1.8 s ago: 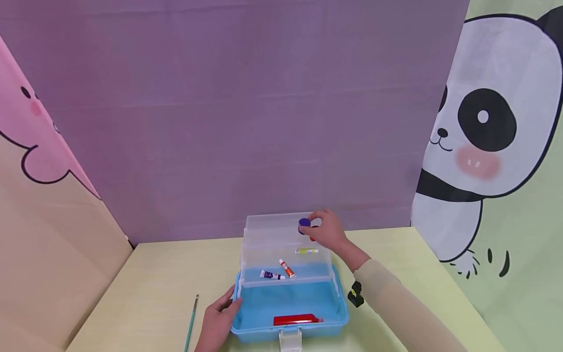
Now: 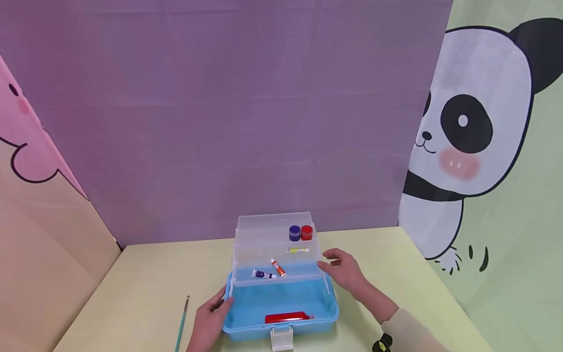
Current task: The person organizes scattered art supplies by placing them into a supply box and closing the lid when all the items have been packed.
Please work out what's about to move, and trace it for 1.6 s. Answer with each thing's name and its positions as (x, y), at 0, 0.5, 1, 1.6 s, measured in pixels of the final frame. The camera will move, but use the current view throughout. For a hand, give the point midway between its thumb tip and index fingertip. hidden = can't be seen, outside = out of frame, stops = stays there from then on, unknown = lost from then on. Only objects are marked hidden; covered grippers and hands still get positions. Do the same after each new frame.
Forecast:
right hand: (312, 256) (311, 265) (313, 270) (314, 274)

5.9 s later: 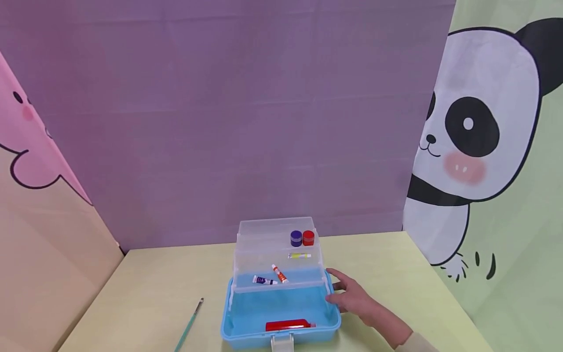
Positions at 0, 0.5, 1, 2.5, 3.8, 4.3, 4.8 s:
teal paintbrush: hidden hidden (176, 291) (230, 221) (265, 212) (276, 213) (277, 215)

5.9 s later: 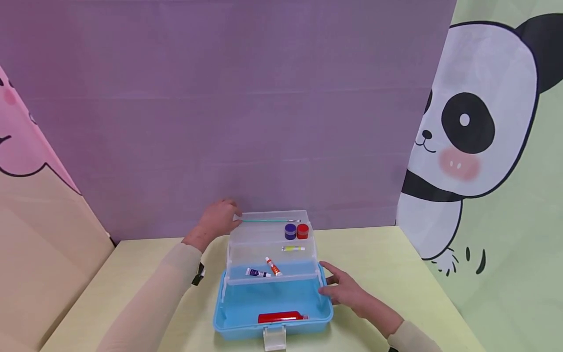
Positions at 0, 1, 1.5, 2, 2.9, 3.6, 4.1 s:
left hand: (235, 219) (226, 217) (223, 232) (223, 251) (220, 274) (211, 257) (215, 237)
right hand: (309, 274) (310, 274) (311, 274) (311, 276) (310, 277) (313, 244) (307, 239)

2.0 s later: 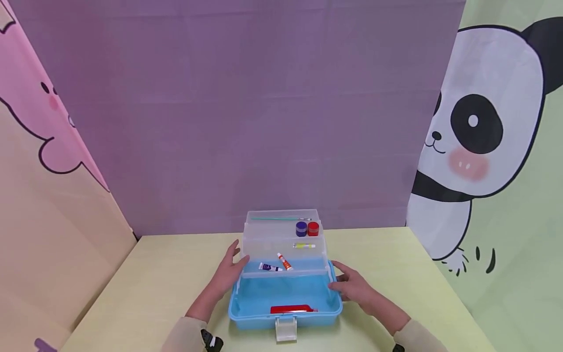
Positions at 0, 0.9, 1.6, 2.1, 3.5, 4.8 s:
blue supply box with clear lid: (285, 274) (285, 274) (285, 274) (285, 274) (285, 273) (282, 262)
left hand: (237, 246) (234, 268) (225, 252) (229, 233) (236, 221) (231, 212)
right hand: (321, 272) (320, 274) (323, 242) (317, 237) (317, 230) (315, 219)

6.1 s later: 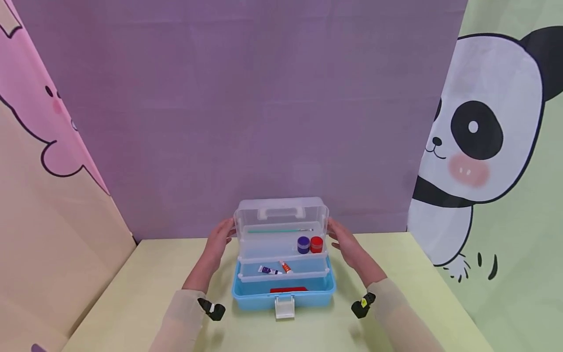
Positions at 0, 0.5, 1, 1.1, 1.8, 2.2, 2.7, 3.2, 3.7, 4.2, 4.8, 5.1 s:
left hand: (230, 217) (229, 220) (229, 229) (229, 230) (229, 247) (230, 253) (234, 255) (235, 265) (236, 271) (236, 275) stops
right hand: (317, 218) (319, 219) (320, 225) (320, 227) (317, 244) (317, 250) (318, 260) (319, 267) (319, 271) (318, 276) stops

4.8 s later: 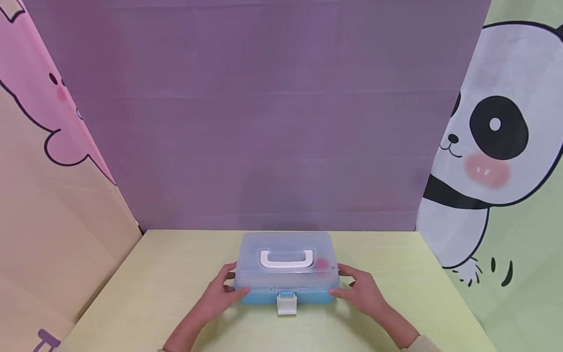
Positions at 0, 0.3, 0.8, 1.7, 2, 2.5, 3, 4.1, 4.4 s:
right hand: (322, 275) (323, 275) (324, 275) (294, 311) (288, 311) (283, 310) (283, 307) (290, 293) (286, 294)

